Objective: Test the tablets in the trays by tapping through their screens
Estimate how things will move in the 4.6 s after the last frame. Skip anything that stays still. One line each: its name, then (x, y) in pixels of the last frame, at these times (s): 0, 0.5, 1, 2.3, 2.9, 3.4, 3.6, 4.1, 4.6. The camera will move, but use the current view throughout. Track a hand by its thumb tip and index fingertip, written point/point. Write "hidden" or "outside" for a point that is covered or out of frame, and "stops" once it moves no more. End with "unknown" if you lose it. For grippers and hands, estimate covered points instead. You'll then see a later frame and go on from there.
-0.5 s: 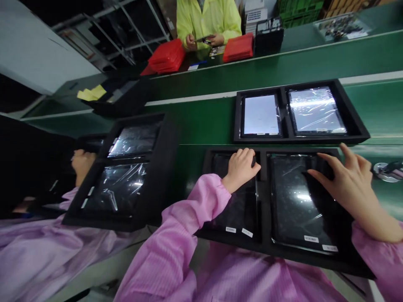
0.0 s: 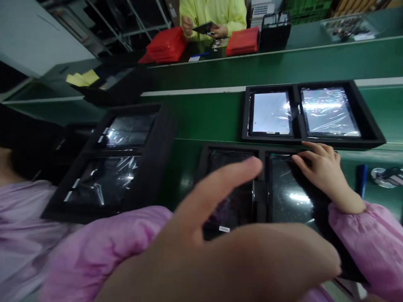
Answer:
right hand: (291, 154)/(295, 158) (308, 164)/(302, 162) (312, 195)/(302, 179) (336, 218)/(325, 205) (338, 217)/(326, 205) (304, 247)/(291, 227) (330, 195)/(314, 186) (329, 179)/(319, 177) (376, 235)/(357, 232)

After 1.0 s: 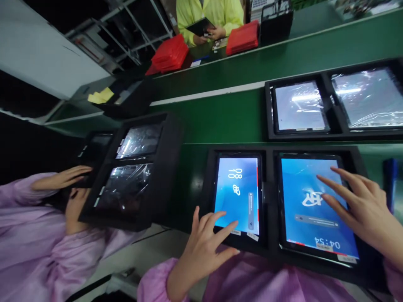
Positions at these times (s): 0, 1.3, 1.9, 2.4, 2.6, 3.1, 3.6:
left hand: (234, 245)/(235, 224) (218, 162)/(226, 158) (222, 165)/(230, 160) (231, 193)/(239, 193) (218, 240)/(220, 253) (283, 237)/(280, 235) (306, 240)/(288, 243)
right hand: (328, 198)/(315, 180) (359, 223)/(344, 209) (361, 223)/(345, 209) (322, 256)/(306, 232) (349, 199)/(329, 188) (347, 180)/(336, 177) outside/(385, 240)

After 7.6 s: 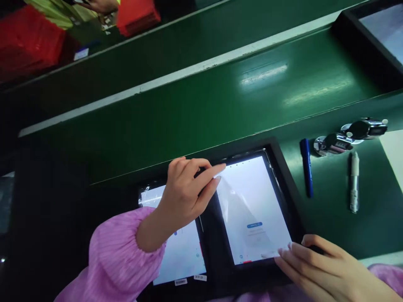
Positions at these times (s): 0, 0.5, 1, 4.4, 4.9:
clear screen film with labels: (252, 208) (249, 194) (255, 158) (250, 213) (250, 213)
left hand: (210, 177)/(220, 169) (168, 192)/(173, 189) (143, 189)/(144, 190) outside/(65, 216) outside
right hand: (319, 281)/(278, 263) (246, 177)/(248, 180) (269, 127)/(268, 126) unknown

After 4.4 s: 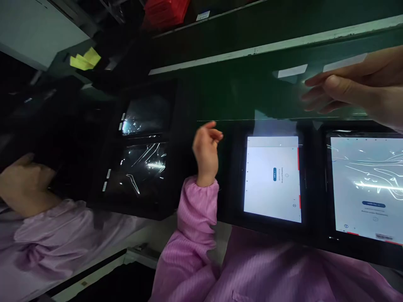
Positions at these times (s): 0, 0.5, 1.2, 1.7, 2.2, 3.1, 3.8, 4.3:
left hand: (197, 124)/(214, 123) (144, 127)/(197, 107) (273, 140)/(273, 130) (275, 181)/(279, 170) (269, 164)/(272, 154) (264, 162)/(265, 161) (291, 172)/(286, 168) (281, 170)/(286, 168)

